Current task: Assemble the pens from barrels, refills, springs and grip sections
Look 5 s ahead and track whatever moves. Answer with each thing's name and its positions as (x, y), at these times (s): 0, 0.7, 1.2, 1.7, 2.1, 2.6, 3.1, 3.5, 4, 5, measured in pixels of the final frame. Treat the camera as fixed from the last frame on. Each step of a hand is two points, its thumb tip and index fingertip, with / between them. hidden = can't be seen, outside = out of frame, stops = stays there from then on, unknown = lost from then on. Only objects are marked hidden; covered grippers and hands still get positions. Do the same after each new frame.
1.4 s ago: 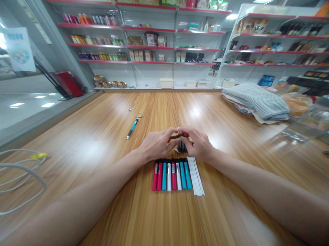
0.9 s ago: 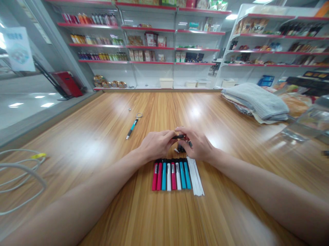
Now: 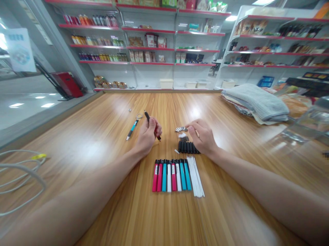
pink pen with black grip: (152, 126) (160, 127) (166, 137) (167, 144) (165, 135) stops
left hand: (155, 119)/(158, 127) (164, 126)/(166, 132) (173, 141)/(173, 141) (176, 147)/(176, 146) (173, 137)/(172, 135) (173, 137)/(170, 140) (171, 133)/(170, 136) (170, 132)/(170, 135) (171, 133)/(171, 137) (172, 135)/(171, 137)
right hand: (191, 128)/(186, 128) (192, 129)/(189, 130) (187, 143)/(183, 141) (186, 141)/(181, 142) (190, 132)/(188, 132) (191, 131)/(187, 130) (190, 131)/(189, 130) (194, 132)/(193, 132) (195, 131)/(193, 131) (197, 134)/(192, 131)

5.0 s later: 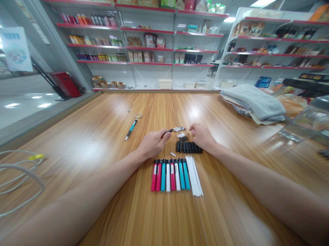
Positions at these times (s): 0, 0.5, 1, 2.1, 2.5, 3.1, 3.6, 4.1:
pink pen with black grip: (164, 135) (167, 138) (169, 140) (169, 139) (169, 139) (169, 140) (171, 139) (172, 140)
silver pen tip: (190, 130) (182, 129) (181, 130) (180, 132) (181, 133) (178, 137) (177, 138) hidden
left hand: (171, 134)/(170, 137) (173, 140)/(169, 143) (175, 143)/(171, 145) (175, 141)/(171, 142) (175, 141)/(171, 142) (174, 142)/(174, 140) stops
right hand: (195, 134)/(190, 131) (190, 133)/(182, 128) (188, 134)/(182, 130) (187, 136)/(180, 132) (188, 135)/(182, 131) (183, 138)/(178, 134) stops

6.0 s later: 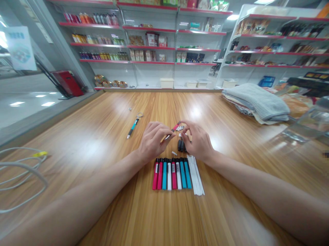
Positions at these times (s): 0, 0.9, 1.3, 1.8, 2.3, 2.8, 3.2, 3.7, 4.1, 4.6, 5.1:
pink pen with black grip: (172, 132) (176, 132) (178, 135) (180, 135) (179, 133) (147, 126) (146, 123) (127, 127) (129, 127) (131, 128) (132, 132)
teal pen with black grip: (133, 128) (133, 128) (133, 128) (133, 128) (133, 128) (133, 128) (132, 128) (132, 128) (133, 128) (133, 130) (142, 133)
left hand: (173, 137)/(171, 135) (173, 140)/(173, 139) (175, 146)/(178, 145) (175, 148)/(180, 148) (175, 144)/(180, 142) (150, 126)/(150, 125) (144, 124)/(146, 124) (128, 130)/(126, 129) (130, 133)/(128, 135) (135, 132)/(130, 133) (134, 133)/(129, 138)
right hand: (184, 134)/(182, 122) (187, 127)/(189, 122) (186, 130)/(187, 122) (187, 131)/(187, 123) (187, 129)/(189, 121) (188, 128)/(188, 124) (189, 128)/(187, 126) (188, 130)/(187, 126) (189, 130)/(187, 127) stops

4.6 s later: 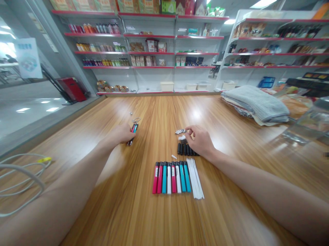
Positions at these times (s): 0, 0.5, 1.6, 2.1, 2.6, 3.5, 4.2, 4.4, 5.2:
pink pen with black grip: (132, 133) (132, 136) hidden hidden (136, 136) stops
teal pen with black grip: (134, 134) (142, 137) (146, 137) (139, 132) (133, 136) stops
left hand: (135, 136)/(131, 138) (135, 137)/(130, 142) (148, 135)/(145, 136) (143, 131)/(139, 135) (142, 134)/(133, 136) (140, 134)/(133, 135) (138, 135)/(131, 131) (138, 135)/(132, 131) (166, 143)/(166, 143)

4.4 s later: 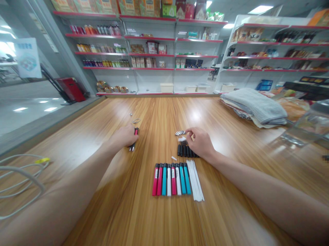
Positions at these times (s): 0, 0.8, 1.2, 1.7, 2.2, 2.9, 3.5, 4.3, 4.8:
pink pen barrel: (155, 180) (155, 180) (155, 180) (155, 180) (155, 180) (155, 181) (155, 186) (156, 152) (163, 134)
left hand: (138, 136)/(132, 132) (166, 144)/(166, 144) (173, 153)/(173, 154) (172, 155)/(173, 156) (161, 158)/(158, 158) (158, 168)/(155, 166) (151, 173)/(156, 170) (147, 148)/(145, 151) (156, 131)/(155, 131)
right hand: (191, 136)/(187, 134) (190, 136)/(186, 134) (195, 133)/(191, 133) (197, 132)/(193, 131) (197, 132)/(193, 131) (196, 132)/(192, 132) (196, 132)/(192, 132) (196, 132)/(193, 131) (196, 135)/(192, 135)

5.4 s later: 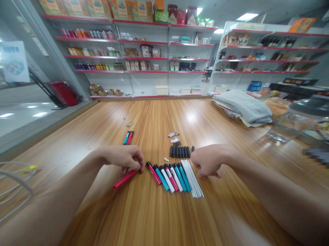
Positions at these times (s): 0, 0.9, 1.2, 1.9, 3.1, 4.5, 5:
pink pen barrel: (126, 178) (130, 180) (141, 136) (151, 143) (152, 149) (159, 148) (161, 153)
bunch of white refills: (192, 178) (185, 180) stops
small white plastic pen insert: (167, 159) (167, 159) (167, 159) (167, 159) hidden (166, 147) (165, 149)
left hand: (137, 169)/(142, 174) (142, 170)/(148, 172) (141, 130)/(142, 125) (155, 148)/(157, 133) (154, 144)/(155, 142) (164, 152)/(164, 150) (163, 154)/(164, 154)
right hand: (208, 178)/(211, 175) (199, 177)/(207, 179) (181, 137)/(183, 141) (170, 161)/(163, 156) (165, 159)/(169, 156) (168, 146)/(168, 147) (167, 151)/(170, 152)

